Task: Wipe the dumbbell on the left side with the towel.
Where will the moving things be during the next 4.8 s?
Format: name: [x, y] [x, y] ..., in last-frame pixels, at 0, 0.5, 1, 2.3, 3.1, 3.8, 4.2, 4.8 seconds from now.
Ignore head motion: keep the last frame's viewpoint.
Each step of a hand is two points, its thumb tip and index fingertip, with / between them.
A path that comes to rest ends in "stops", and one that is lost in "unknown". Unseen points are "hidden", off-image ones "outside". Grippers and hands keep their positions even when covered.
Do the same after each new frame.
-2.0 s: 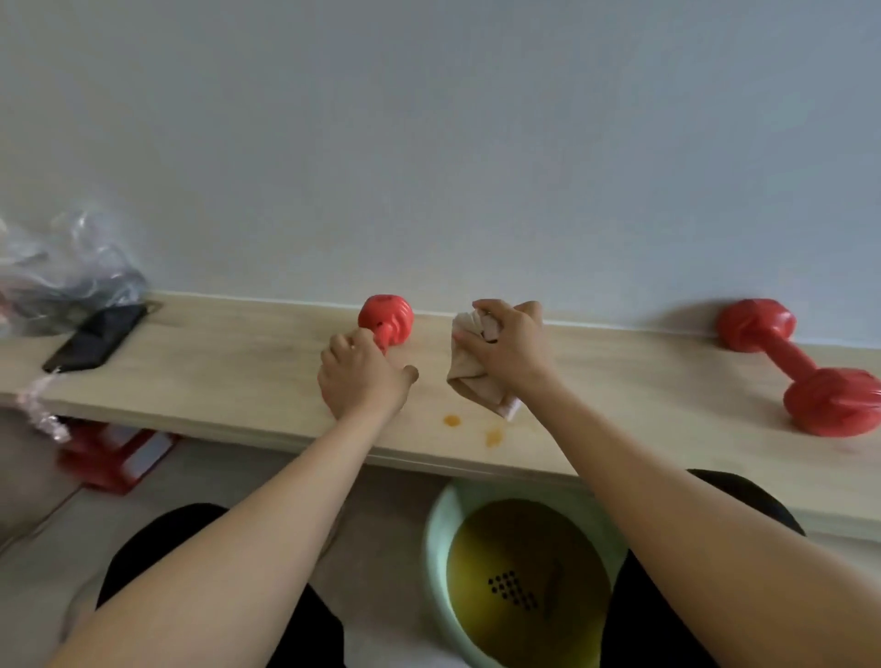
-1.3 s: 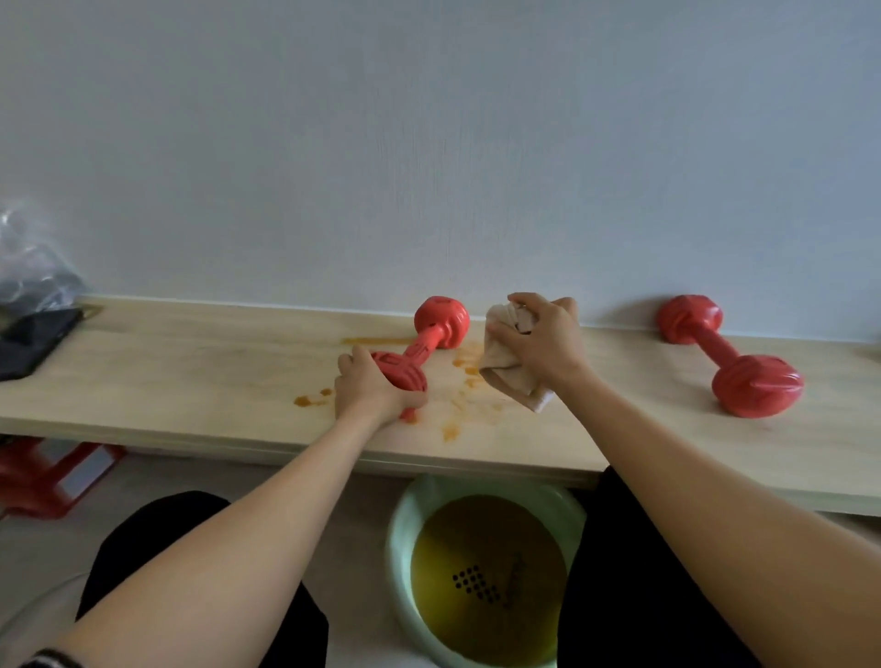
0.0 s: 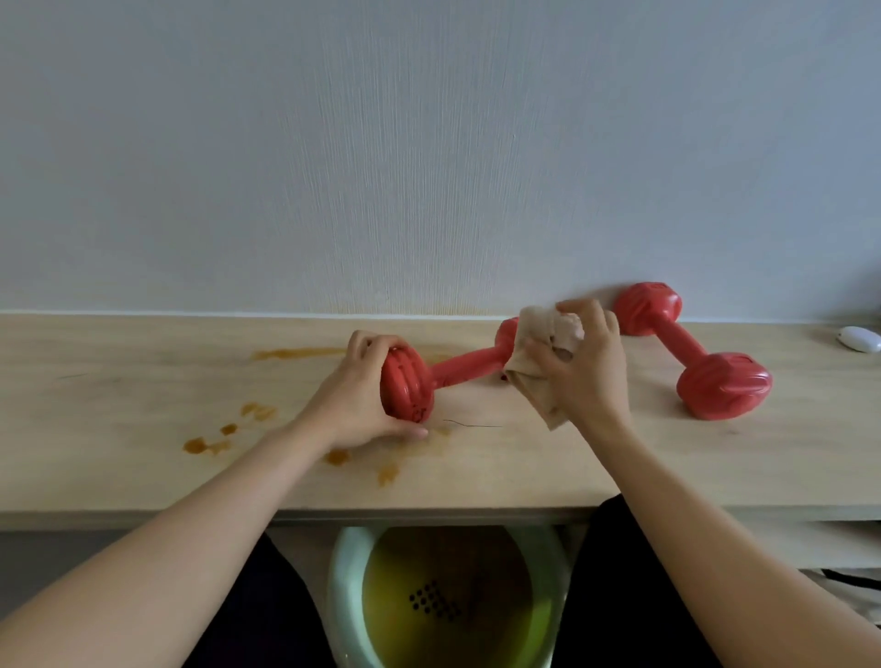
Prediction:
small red dumbbell: [465, 366] [456, 360] [444, 359] [442, 360] [442, 361] [432, 356] [431, 364] [433, 364]
beige towel: [541, 361] [453, 368] [437, 363] [450, 341] [457, 334] [432, 355] [446, 342] [448, 339]
left hand: [427, 438]/[406, 340] [437, 416]/[404, 355] [433, 405]/[398, 364] [434, 398]/[401, 366] [440, 428]/[396, 352] [427, 414]/[387, 367] [428, 418]/[387, 373] [433, 421]/[374, 356]
right hand: [529, 336]/[558, 306] [461, 381]/[442, 355] [453, 377]/[440, 346] [458, 359]/[443, 346] [471, 348]/[455, 337] [439, 371]/[428, 367] [460, 351]/[448, 351] [462, 352]/[448, 350]

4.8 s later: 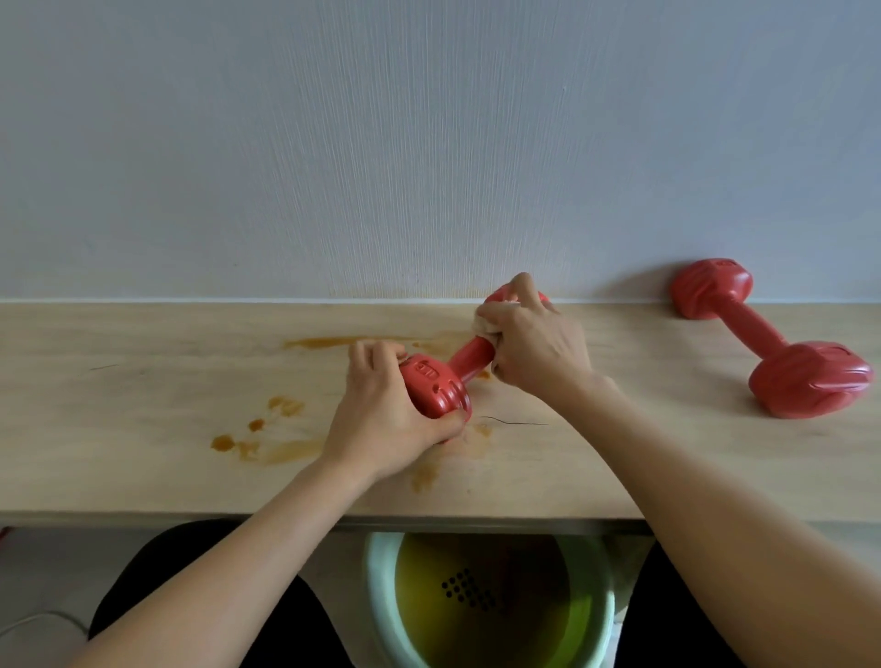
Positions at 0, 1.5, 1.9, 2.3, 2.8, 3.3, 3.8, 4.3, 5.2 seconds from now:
small red dumbbell: [474, 357] [465, 361] [464, 359] [454, 357] [451, 363] stops
beige towel: [487, 328] [454, 370] [482, 327] [463, 355] [467, 353] [472, 333] [437, 378] [437, 373] [452, 380]
left hand: [474, 420]/[408, 348] [452, 401]/[411, 372] [469, 408]/[405, 355] [452, 409]/[398, 351] [439, 400]/[400, 382] [439, 398]/[396, 371] [443, 425]/[392, 376] [440, 424]/[392, 376] [451, 424]/[393, 374]
right hand: [503, 341]/[488, 340] [458, 383]/[429, 373] [494, 340]/[474, 323] [465, 379]/[445, 357] [468, 362]/[451, 343] [480, 334]/[462, 314] [445, 390]/[412, 372] [448, 387]/[418, 366] [458, 378]/[437, 369]

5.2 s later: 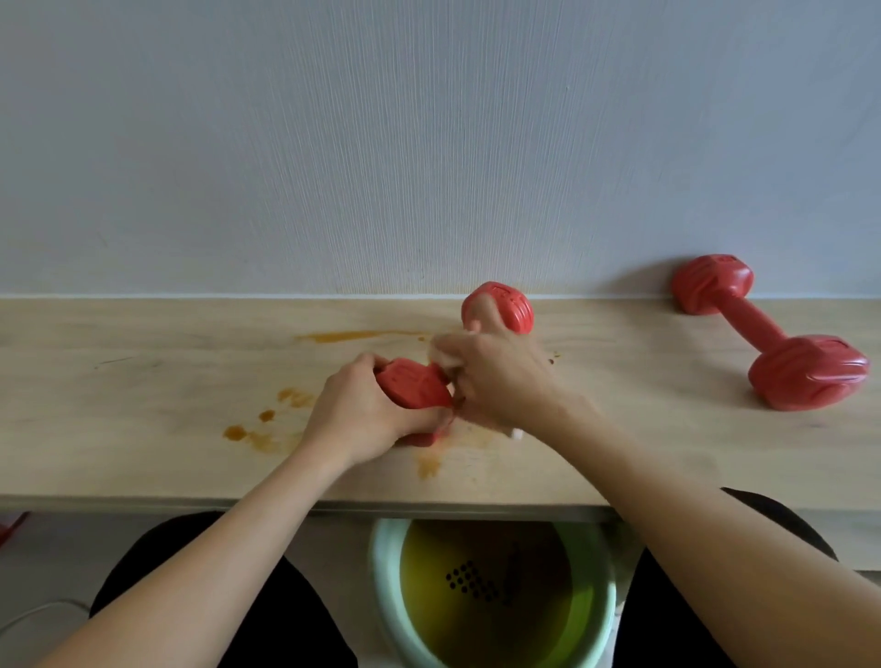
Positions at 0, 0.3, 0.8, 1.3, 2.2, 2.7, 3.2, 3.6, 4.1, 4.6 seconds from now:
small red dumbbell: [456, 358] [455, 360] [463, 356] [451, 365] [454, 307] stops
beige towel: [457, 372] [491, 355] [545, 329] [571, 309] [544, 288] [502, 243] [519, 260] [503, 250] [508, 239] [514, 223]
left hand: [456, 413]/[399, 366] [458, 422]/[401, 366] [462, 345]/[410, 322] [504, 353]/[481, 348] [485, 258]/[493, 261] [481, 250]/[463, 275] [476, 259]/[474, 269] [483, 249]/[473, 270] [477, 260]/[466, 280] [479, 263]/[477, 270]
right hand: [462, 370]/[442, 361] [487, 331]/[471, 326] [562, 304]/[536, 277] [582, 285]/[565, 261] [549, 245]/[544, 230] [513, 250]/[498, 195] [527, 233]/[510, 214] [493, 247]/[504, 216] [497, 230]/[505, 210] [499, 220]/[509, 210]

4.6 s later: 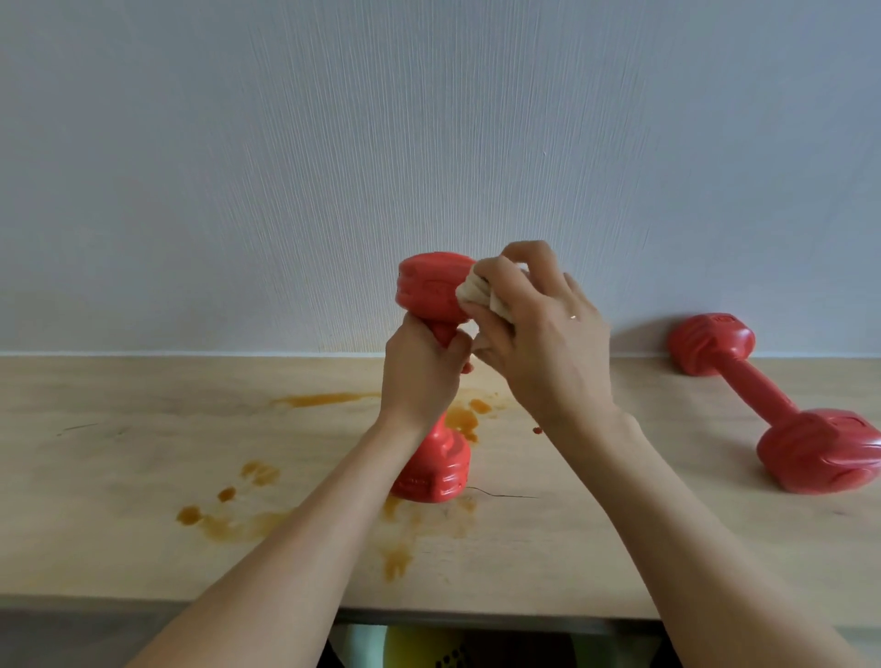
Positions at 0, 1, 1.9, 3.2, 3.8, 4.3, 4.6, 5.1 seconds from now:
beige towel: [483, 298] [496, 333] [520, 367] [503, 315] [495, 305] [509, 354] stops
left hand: [455, 330]/[454, 336] [456, 336]/[452, 347] [486, 350]/[487, 365] [459, 329]/[445, 337] [452, 328]/[442, 334] [452, 333]/[445, 340] [457, 339]/[448, 350] [457, 343]/[455, 368]
right hand: [467, 295]/[478, 283] [485, 306]/[484, 291] [523, 320]/[505, 320] [484, 310]/[484, 295] [488, 306]/[483, 294] [504, 307]/[497, 311] [506, 308]/[490, 299] [513, 312]/[493, 300]

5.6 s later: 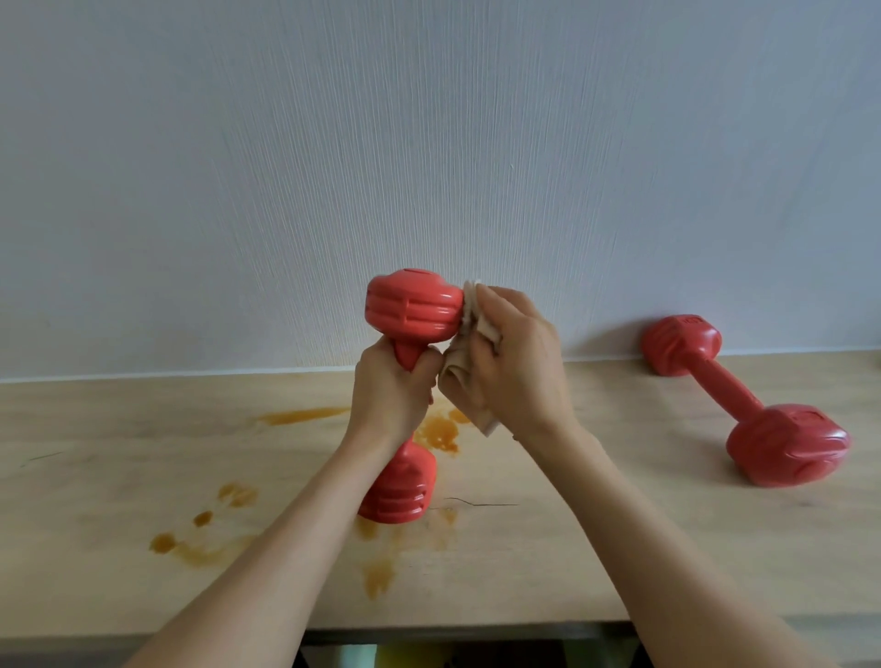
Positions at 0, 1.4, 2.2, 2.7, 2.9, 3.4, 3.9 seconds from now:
beige towel: [467, 361] [461, 353] [434, 343] [446, 351] [453, 354] [473, 353] [467, 341]
left hand: [431, 352]/[430, 379] [421, 340]/[420, 359] [427, 330]/[423, 362] [423, 340]/[421, 364] [420, 342]/[422, 365] [433, 354]/[436, 380] [431, 346]/[433, 366]
right hand: [478, 320]/[459, 301] [470, 367]/[466, 335] [443, 371]/[428, 337] [460, 376]/[448, 344] [462, 382]/[455, 346] [483, 368]/[472, 347] [477, 360]/[462, 313]

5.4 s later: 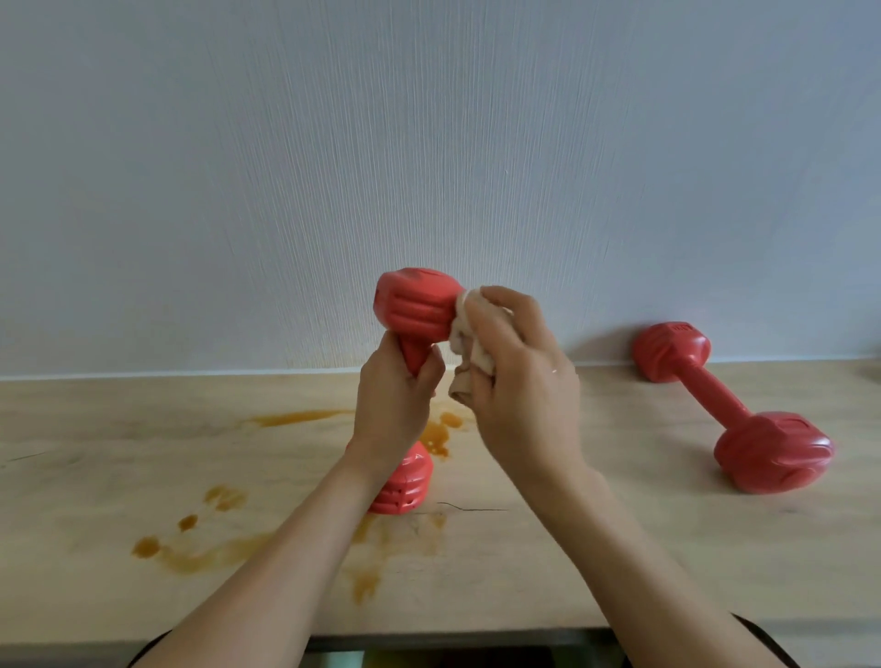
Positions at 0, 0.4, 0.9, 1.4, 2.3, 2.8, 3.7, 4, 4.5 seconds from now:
beige towel: [468, 344] [452, 340] [486, 359] [450, 336] [475, 355] [474, 364] [468, 368] [464, 368] [473, 362]
left hand: [436, 341]/[425, 348] [426, 343]/[419, 351] [430, 347]/[424, 354] [423, 349]/[416, 356] [436, 347]/[426, 353] [433, 355]/[428, 369] [430, 366]/[424, 399] [421, 357]/[415, 390] [434, 359]/[423, 393]
right hand: [473, 355]/[458, 308] [468, 351]/[452, 323] [497, 317]/[487, 306] [471, 350]/[441, 308] [482, 342]/[463, 297] [484, 345]/[466, 298] [471, 341]/[455, 300] [470, 353]/[454, 305] [476, 339]/[461, 296]

